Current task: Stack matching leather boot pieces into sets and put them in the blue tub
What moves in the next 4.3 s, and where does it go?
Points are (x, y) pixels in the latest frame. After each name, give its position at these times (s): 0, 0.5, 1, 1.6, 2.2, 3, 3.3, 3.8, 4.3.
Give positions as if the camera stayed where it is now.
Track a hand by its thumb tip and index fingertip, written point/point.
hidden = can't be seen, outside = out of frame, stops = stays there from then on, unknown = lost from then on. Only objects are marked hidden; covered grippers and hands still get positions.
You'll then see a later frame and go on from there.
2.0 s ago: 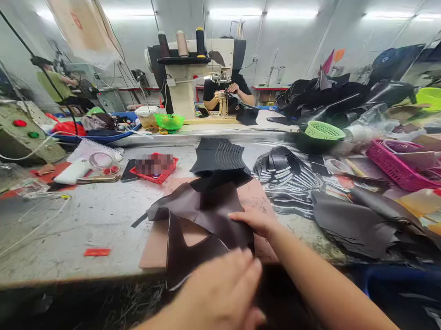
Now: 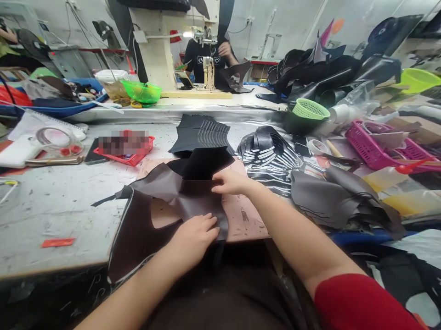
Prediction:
left hand: (205, 233)/(216, 232) (200, 241)/(203, 236) (191, 234)/(190, 240) (193, 226)/(191, 227) (198, 226)/(195, 225) (198, 230)/(196, 228) (203, 231)/(215, 225) (212, 216)/(221, 204) (211, 215)/(218, 201)
right hand: (214, 190)/(215, 190) (214, 208)/(212, 196) (209, 205)/(209, 206) (220, 213)/(227, 210) (220, 207)/(227, 206) (220, 209)/(227, 208) (220, 209)/(223, 205) (216, 187)/(215, 184) (217, 189)/(216, 184)

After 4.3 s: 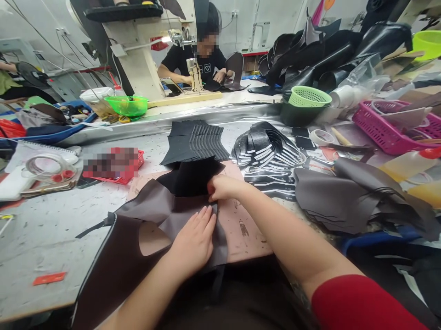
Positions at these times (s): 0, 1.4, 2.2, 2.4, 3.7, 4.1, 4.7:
brown-lined black leather boot upper: (165, 225) (167, 222) (163, 227) (166, 230) (164, 239) (167, 238) (169, 227)
left hand: (206, 235)/(214, 216) (87, 205)/(132, 204) (148, 252)/(167, 234) (141, 250)/(163, 239) (149, 241)/(165, 238) (152, 243)/(167, 234) (156, 250)/(170, 234)
right hand: (211, 202)/(211, 197) (189, 230)/(177, 222) (171, 247)/(167, 246) (168, 275)/(161, 246) (186, 266)/(180, 261) (177, 247)/(166, 241) (181, 243)/(170, 236)

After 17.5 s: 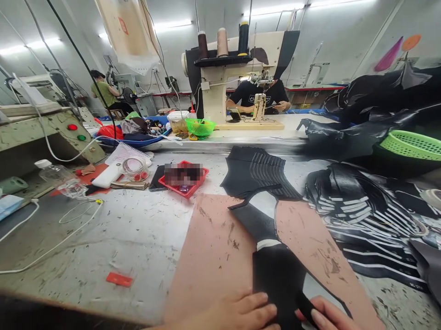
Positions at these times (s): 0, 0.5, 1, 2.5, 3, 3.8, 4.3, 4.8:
black leather boot piece with white patches: (272, 249) (273, 252) (273, 252) (278, 246) (277, 244) (276, 243) (273, 240) (276, 240)

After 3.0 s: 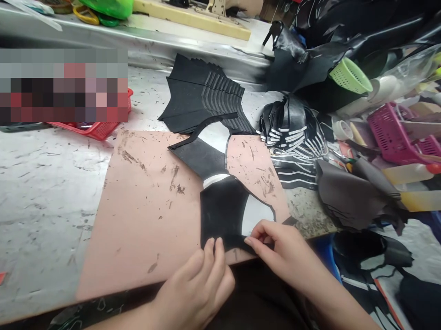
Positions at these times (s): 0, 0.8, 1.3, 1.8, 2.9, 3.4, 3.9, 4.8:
black leather boot piece with white patches: (220, 186) (219, 185) (216, 183) (220, 183) (237, 202) (280, 256) (248, 321) outside
black pointed fabric panel: hidden hidden hidden hidden (188, 88) (186, 74) (230, 222) (223, 231)
left hand: (219, 280)/(226, 263) (238, 266)/(244, 259) (253, 267)/(254, 258) (264, 265)/(261, 255) (200, 119)/(193, 116) (203, 102)/(201, 92) (152, 268)/(186, 267) (186, 272)/(199, 240)
right hand: (247, 237)/(252, 246) (270, 238)/(274, 244) (272, 236)/(274, 244) (283, 254)/(271, 240) (247, 207)/(243, 212) (340, 281)/(314, 286) (302, 295)/(292, 328) (249, 324)/outside

